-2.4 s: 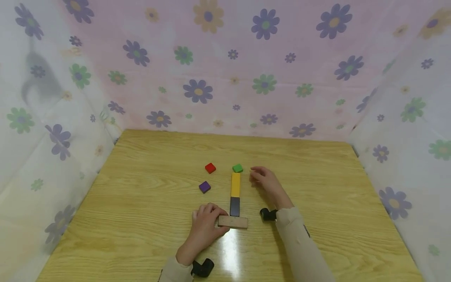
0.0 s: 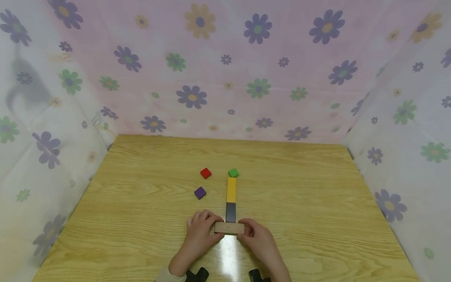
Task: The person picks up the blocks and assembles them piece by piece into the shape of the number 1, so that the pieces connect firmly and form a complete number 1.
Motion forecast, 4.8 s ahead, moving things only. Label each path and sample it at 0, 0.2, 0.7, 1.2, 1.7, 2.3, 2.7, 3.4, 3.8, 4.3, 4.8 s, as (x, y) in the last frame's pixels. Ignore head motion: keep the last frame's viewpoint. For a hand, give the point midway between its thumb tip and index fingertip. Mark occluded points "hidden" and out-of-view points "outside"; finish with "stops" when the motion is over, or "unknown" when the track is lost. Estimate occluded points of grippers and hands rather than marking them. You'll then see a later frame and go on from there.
right hand: (242, 230) (241, 230) (242, 230) (242, 230) (242, 230) (242, 230) (242, 229) (245, 227) (251, 209) (250, 181) (240, 170)

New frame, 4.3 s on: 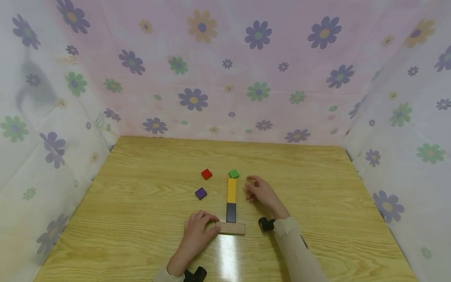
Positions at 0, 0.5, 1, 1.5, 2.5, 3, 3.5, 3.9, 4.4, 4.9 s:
purple block: (201, 193) (201, 193) (201, 193) (201, 193) (201, 193) (202, 193) (209, 187) (215, 183) (218, 177) (221, 176)
left hand: (224, 225) (224, 226) (225, 226) (223, 222) (201, 197) (206, 194) (212, 189) (217, 184) (221, 179) (223, 176)
right hand: (250, 182) (240, 171) stops

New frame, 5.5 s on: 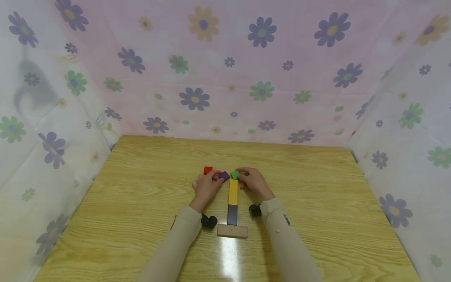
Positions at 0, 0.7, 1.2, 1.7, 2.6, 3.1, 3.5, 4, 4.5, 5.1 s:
left hand: (227, 176) (229, 176) (229, 176) (229, 176) (221, 174) (210, 176) (207, 177) (208, 175) (208, 173) (211, 170)

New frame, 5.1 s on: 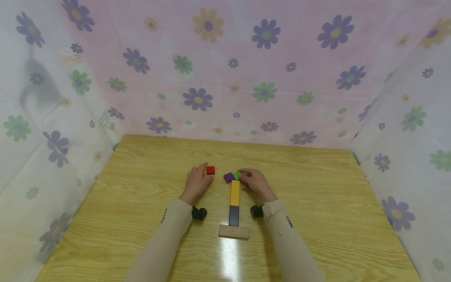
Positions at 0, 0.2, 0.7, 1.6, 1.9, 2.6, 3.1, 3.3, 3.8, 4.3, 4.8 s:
red block: (211, 170) (211, 171) (213, 171) (215, 176) (216, 179) (219, 182) (222, 187) (222, 186) (222, 185) stops
left hand: (213, 170) (215, 170) (215, 173) (218, 179) (219, 180) (220, 183) (222, 184) stops

